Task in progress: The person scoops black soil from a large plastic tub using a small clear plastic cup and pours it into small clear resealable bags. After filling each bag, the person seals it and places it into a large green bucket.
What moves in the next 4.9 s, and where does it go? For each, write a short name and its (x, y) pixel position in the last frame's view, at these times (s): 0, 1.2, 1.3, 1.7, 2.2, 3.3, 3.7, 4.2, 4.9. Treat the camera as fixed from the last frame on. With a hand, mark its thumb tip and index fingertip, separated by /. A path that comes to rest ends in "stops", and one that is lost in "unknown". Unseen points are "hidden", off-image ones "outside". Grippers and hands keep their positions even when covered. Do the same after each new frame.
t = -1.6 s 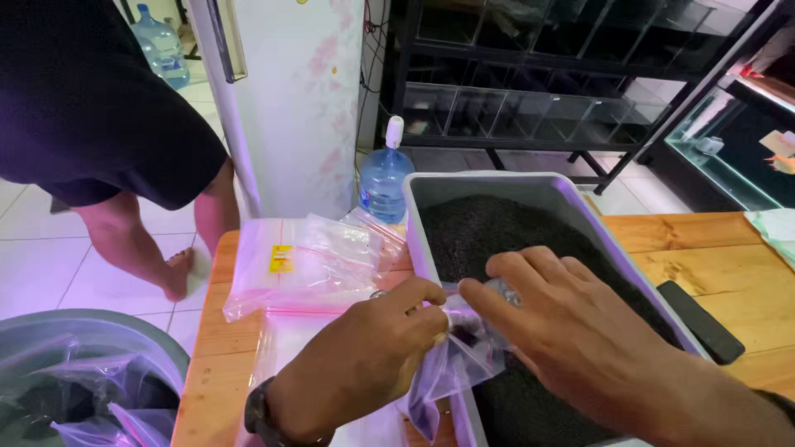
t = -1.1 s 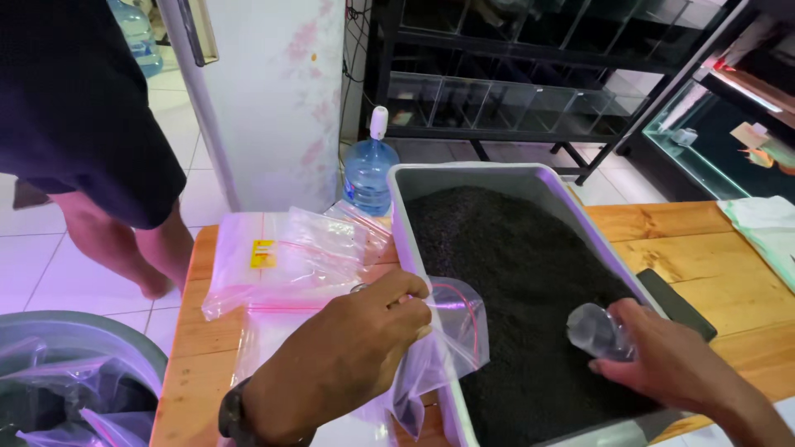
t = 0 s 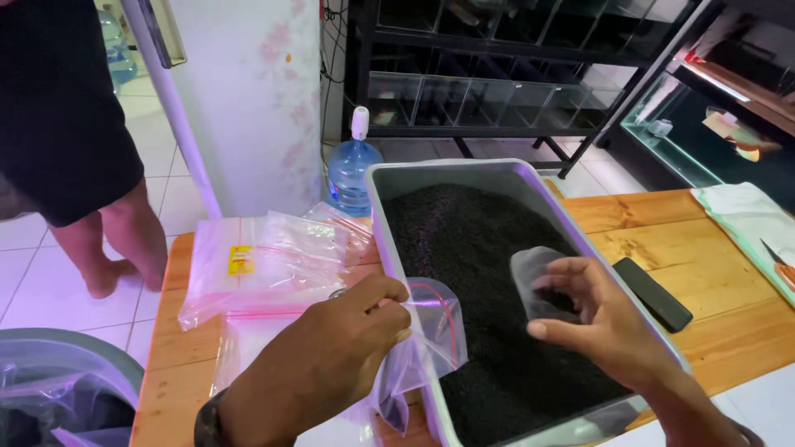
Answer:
small clear plastic scoop cup: (547, 288) (560, 282) (536, 278) (519, 265) (558, 269) (577, 320) (515, 316) (595, 300) (466, 309)
left hand: (386, 333)/(395, 336) (384, 334)/(391, 338) (386, 335)/(392, 336) (385, 334)/(390, 338) (386, 336)/(393, 340) (389, 337)/(392, 342) (390, 342)/(396, 343) (389, 339)/(393, 342) (401, 340)/(408, 337)
right hand: (535, 330)/(549, 272) (554, 312)/(573, 276) (532, 308)/(548, 276) (505, 294)/(519, 257) (549, 299)/(561, 255) (575, 358)/(582, 307) (503, 353)/(511, 309) (586, 327)/(597, 286) (501, 345)/(445, 286)

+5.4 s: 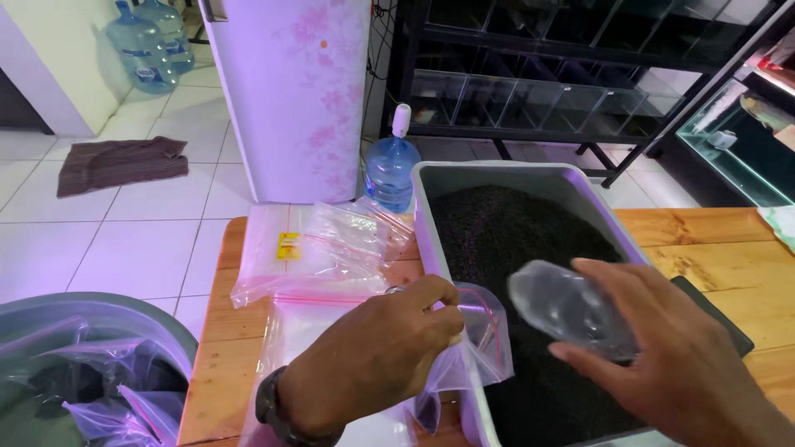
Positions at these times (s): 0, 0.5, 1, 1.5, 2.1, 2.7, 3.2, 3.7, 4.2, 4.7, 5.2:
clear resealable bag: (462, 351) (464, 355) (433, 359) (441, 345) (317, 398) (321, 379) (311, 390) (308, 400) (302, 408) stops
left hand: (447, 336)/(453, 334) (457, 338)/(461, 335) (435, 299)/(438, 271) (402, 271)/(407, 275) (263, 341)/(268, 344) (280, 352)/(287, 342) (262, 355)/(271, 357) (289, 365)/(290, 344) (304, 373)/(301, 367) (270, 377)/(264, 374) (299, 363)/(299, 360)
right hand: (560, 354)/(580, 263) (530, 391)/(544, 342) (484, 384)/(484, 372) (531, 363)/(520, 353) (424, 333)/(407, 321) (391, 339)/(383, 330) (395, 329)/(374, 335) (381, 333)/(373, 339) (329, 370)/(329, 361) (333, 367)/(335, 362) (328, 368)/(329, 365)

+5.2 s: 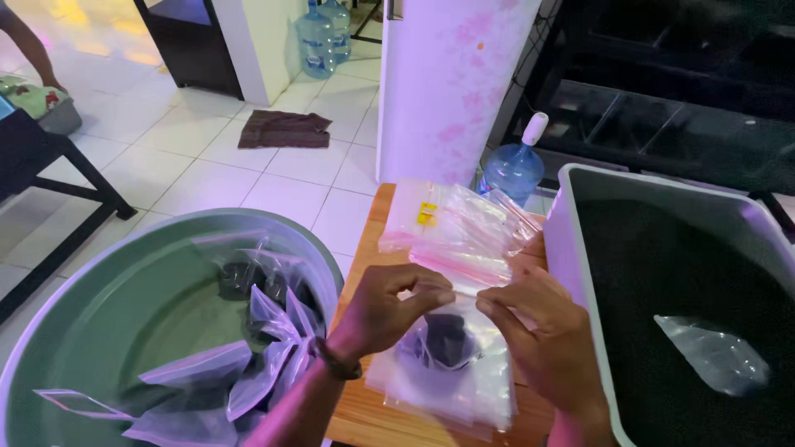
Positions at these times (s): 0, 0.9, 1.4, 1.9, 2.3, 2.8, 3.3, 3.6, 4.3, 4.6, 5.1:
clear resealable bag: (447, 333) (452, 328) (362, 281) (195, 288) (129, 316) (147, 369) (161, 369) (162, 366) (169, 384) (157, 379) (149, 377)
left hand: (451, 297)/(449, 296) (424, 288)/(424, 285) (305, 252)/(313, 247) (100, 278)/(108, 268) (39, 311)/(47, 303) (72, 358)/(81, 361) (90, 370)/(102, 375) (114, 364)/(111, 368) (182, 359)/(176, 353) (175, 404)/(178, 382) (168, 380)/(167, 354)
right hand: (479, 305)/(480, 304) (524, 307)/(523, 295) (426, 249)/(427, 242) (224, 246)/(223, 240) (139, 294)/(143, 299) (159, 364)/(162, 370) (167, 369)/(176, 376) (165, 371)/(180, 378) (170, 418)/(181, 421) (187, 437)/(235, 420) (192, 418)/(217, 406)

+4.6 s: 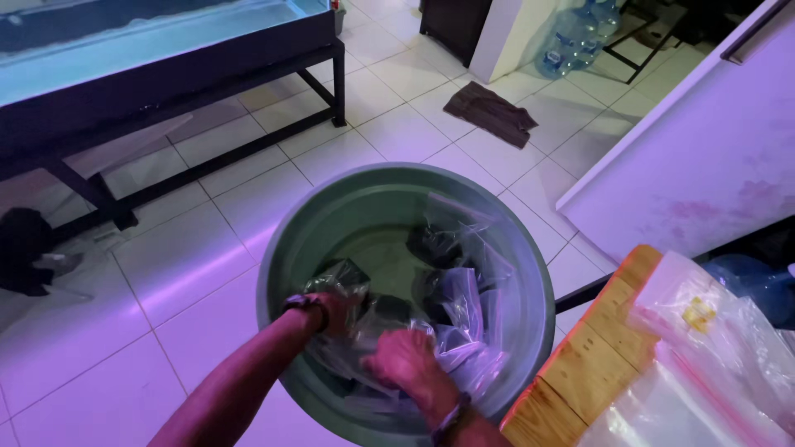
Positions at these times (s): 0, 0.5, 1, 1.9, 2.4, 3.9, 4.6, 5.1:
left hand: (355, 322)/(360, 302) (363, 301)/(367, 276) (493, 301)/(491, 288) outside/(748, 439) (660, 377)/(644, 329) outside outside outside
right hand: (357, 358)/(395, 370) (373, 348)/(392, 351) (498, 311)/(514, 287) outside outside outside outside outside

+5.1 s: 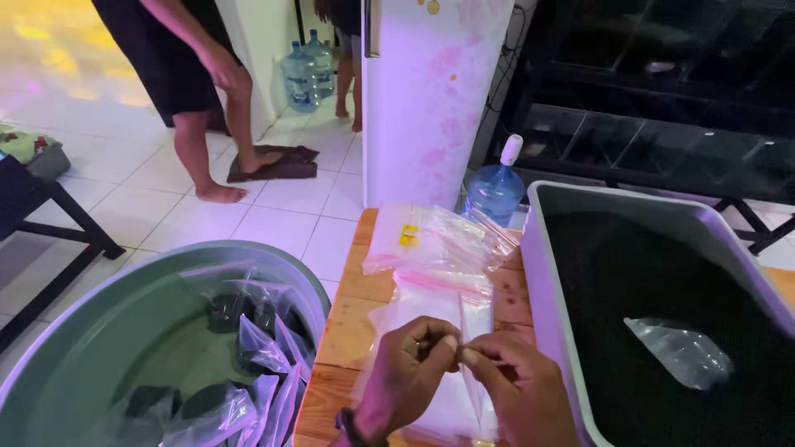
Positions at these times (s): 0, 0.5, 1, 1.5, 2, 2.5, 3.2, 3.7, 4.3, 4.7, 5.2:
small clear plastic scoop cup: (682, 353) (682, 353) (682, 353) (682, 353) (682, 353) (665, 351) outside (710, 372) (743, 341) (680, 345) (615, 319)
clear resealable bag: (450, 366) (447, 362) (481, 365) (512, 345) (523, 350) (574, 352) (579, 354) (586, 355) (595, 356) (596, 356) (585, 351)
left hand: (451, 341)/(459, 343) (459, 343)/(464, 341) (458, 338)/(450, 331) (498, 365)/(498, 344) (512, 353)/(496, 331) (558, 334)/(547, 332) (546, 332)/(547, 328) (561, 330)/(554, 324) (556, 332)/(559, 337) (574, 325)/(568, 323) (585, 346)/(568, 317)
right hand: (465, 355)/(461, 354) (470, 352)/(470, 353) (529, 338)/(529, 339) (510, 338)/(507, 318) (562, 334)/(556, 331) (673, 381)/(674, 321) outside (741, 409)/(713, 368) (724, 389)/(728, 327) (675, 397)/(651, 312) (655, 361)/(599, 303)

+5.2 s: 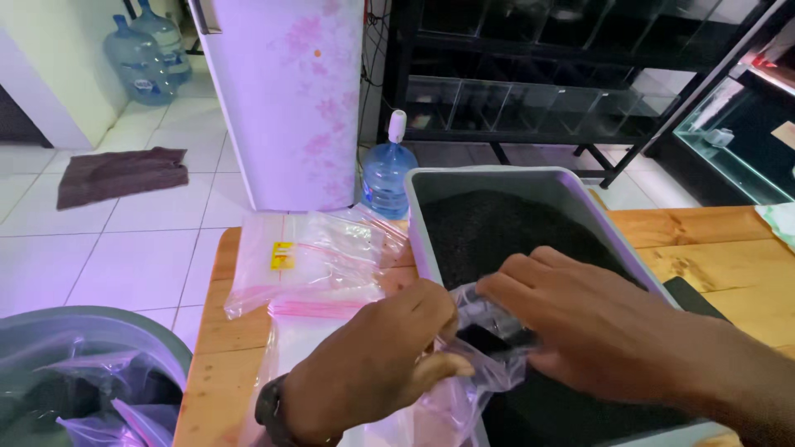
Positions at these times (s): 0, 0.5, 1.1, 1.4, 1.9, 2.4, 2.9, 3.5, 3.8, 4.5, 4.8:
small clear plastic scoop cup: (494, 322) (511, 314) (656, 353) (607, 343) (633, 317) (548, 328) (551, 312) (614, 302) (593, 307) (618, 288) (558, 322)
clear resealable bag: (466, 379) (461, 357) (470, 352) (477, 358) (481, 356) (477, 361) (476, 360) (478, 354) (479, 354) (479, 357) (476, 363)
left hand: (467, 369)/(444, 341) (467, 349)/(444, 340) (466, 350)/(445, 342) (475, 359)/(456, 349) stops
right hand: (536, 357)/(478, 308) (543, 358)/(501, 283) (680, 362)/(662, 345) (627, 375)/(598, 332) (623, 368)/(622, 300) (566, 370)/(537, 287) (576, 354)/(548, 270) (643, 314)/(620, 294) (600, 339)/(587, 299) (616, 339)/(625, 267) (574, 373)/(552, 285)

